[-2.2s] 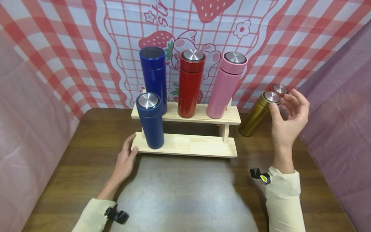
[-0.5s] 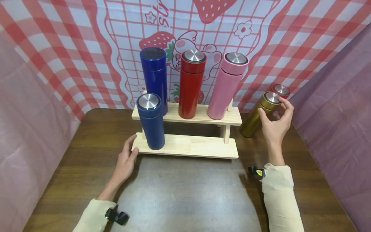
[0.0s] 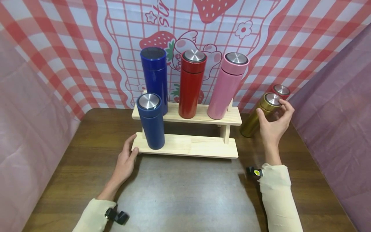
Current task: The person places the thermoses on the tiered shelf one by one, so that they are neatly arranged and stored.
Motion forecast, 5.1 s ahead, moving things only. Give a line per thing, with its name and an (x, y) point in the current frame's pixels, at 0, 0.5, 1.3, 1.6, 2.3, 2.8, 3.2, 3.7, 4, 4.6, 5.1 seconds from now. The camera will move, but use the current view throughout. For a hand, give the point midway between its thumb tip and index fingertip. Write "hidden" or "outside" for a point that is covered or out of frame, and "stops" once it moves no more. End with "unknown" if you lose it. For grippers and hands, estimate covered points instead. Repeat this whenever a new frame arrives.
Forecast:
gold thermos: (259, 116) (259, 116) (266, 117) (271, 116) (266, 119) (255, 121) (242, 123) (225, 125) (215, 128) (200, 126) (193, 126)
right hand: (272, 104) (272, 104) (282, 102) (290, 100) (286, 104) (275, 106) (260, 109) (237, 113) (226, 116) (210, 114) (201, 114)

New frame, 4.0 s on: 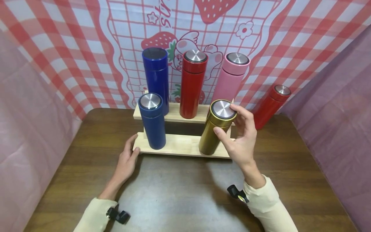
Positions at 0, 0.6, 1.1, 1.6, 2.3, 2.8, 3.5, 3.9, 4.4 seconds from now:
gold thermos: (216, 128) (201, 126) (194, 126) (189, 126) stops
right hand: (227, 116) (211, 114) (202, 114) (198, 115) (197, 114) (197, 114) (210, 112) (229, 108) (253, 102)

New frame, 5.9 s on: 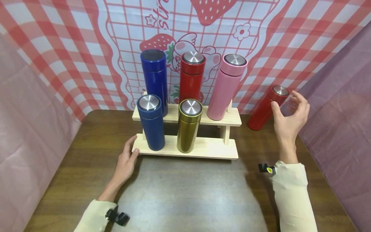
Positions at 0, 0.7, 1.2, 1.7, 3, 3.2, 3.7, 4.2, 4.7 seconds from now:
red thermos: (267, 108) (267, 108) (267, 108) (267, 108) (266, 110) (265, 112) (266, 114) (265, 117) (257, 122)
right hand: (285, 97) (282, 97) (277, 98) (277, 97) (279, 99) (278, 100) (282, 101) (283, 104) (277, 110)

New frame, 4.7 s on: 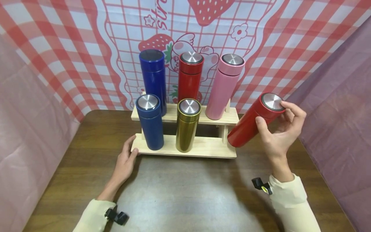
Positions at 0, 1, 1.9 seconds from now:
red thermos: (254, 121) (227, 127) (222, 127)
right hand: (273, 109) (241, 117) (235, 116)

